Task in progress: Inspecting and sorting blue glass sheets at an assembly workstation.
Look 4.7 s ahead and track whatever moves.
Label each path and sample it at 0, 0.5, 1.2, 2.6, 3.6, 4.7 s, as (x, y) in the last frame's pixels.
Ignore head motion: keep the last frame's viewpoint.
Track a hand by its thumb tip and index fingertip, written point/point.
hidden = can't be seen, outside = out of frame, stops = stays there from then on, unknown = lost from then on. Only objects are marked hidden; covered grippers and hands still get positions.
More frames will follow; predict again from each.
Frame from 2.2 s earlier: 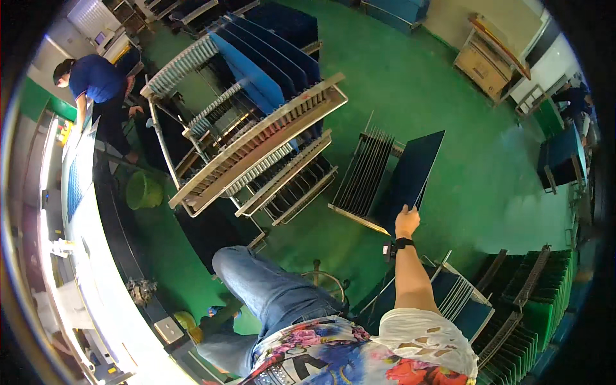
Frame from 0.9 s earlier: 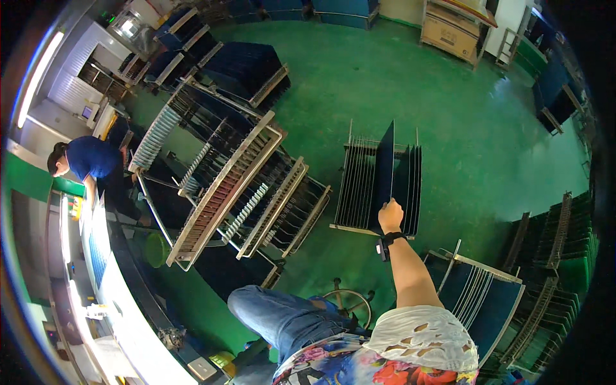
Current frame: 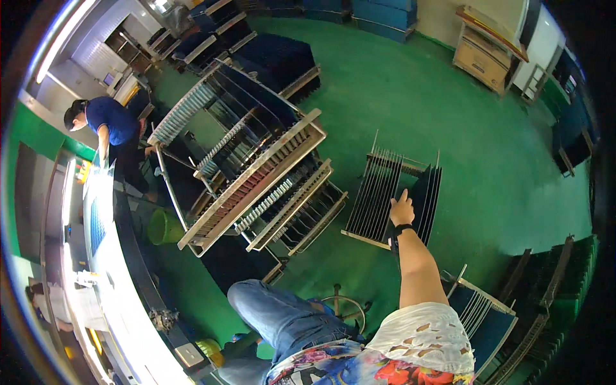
bright blue sheet: (256, 94) (256, 94) (256, 94) (256, 94) (253, 74) (58, 98)
left hand: (217, 379)/(216, 378) outside outside outside outside/(288, 384) outside/(275, 379)
right hand: (392, 200)/(405, 191) (374, 275)/(375, 274) (295, 265)/(296, 265) (192, 363)/(178, 360) (274, 78)/(279, 72) (84, 40)/(92, 38)

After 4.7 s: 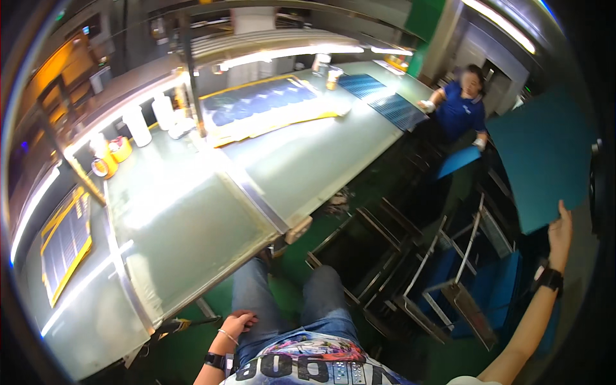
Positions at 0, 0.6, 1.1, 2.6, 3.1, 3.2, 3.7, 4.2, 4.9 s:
bright blue sheet: (541, 159) (242, 209) (221, 240) (222, 234) (153, 231) (166, 250) (215, 170) (196, 238) (186, 246)
left hand: (249, 313)/(253, 314) (207, 307)/(225, 303) (217, 316)/(226, 311) (224, 322)/(230, 328) (232, 322)/(238, 323) (231, 324)/(238, 325) (200, 379)/(204, 377) outside outside
right hand: (564, 208)/(561, 204) (275, 239)/(271, 240) (251, 275)/(249, 276) (249, 281)/(245, 279) (237, 231)/(207, 229) (229, 243)/(205, 243) (250, 209)/(245, 206) (212, 264)/(210, 270) (208, 273)/(207, 283)

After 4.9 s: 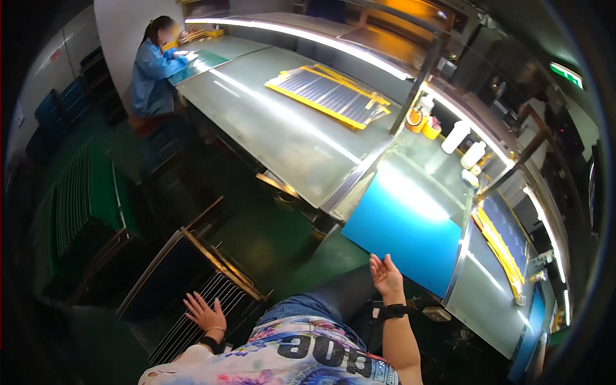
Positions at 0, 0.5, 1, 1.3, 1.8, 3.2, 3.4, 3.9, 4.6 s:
left hand: (215, 301)/(194, 293) (276, 258)/(264, 231) (345, 232)/(354, 205) (350, 225)/(355, 202) (344, 224)/(348, 204) (346, 226)/(345, 203) unknown
right hand: (390, 255)/(379, 256) (394, 258)/(376, 262) (430, 295)/(443, 285) (432, 294)/(445, 286) (427, 292)/(440, 286) stops

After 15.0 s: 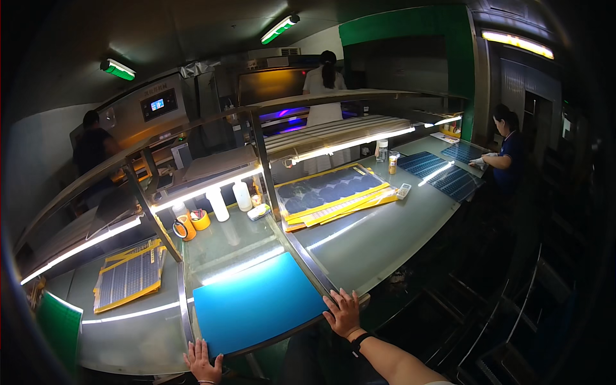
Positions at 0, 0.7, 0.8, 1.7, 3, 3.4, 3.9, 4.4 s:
dark glossy sheet: hidden hidden hidden hidden hidden hidden (328, 127) (311, 140)

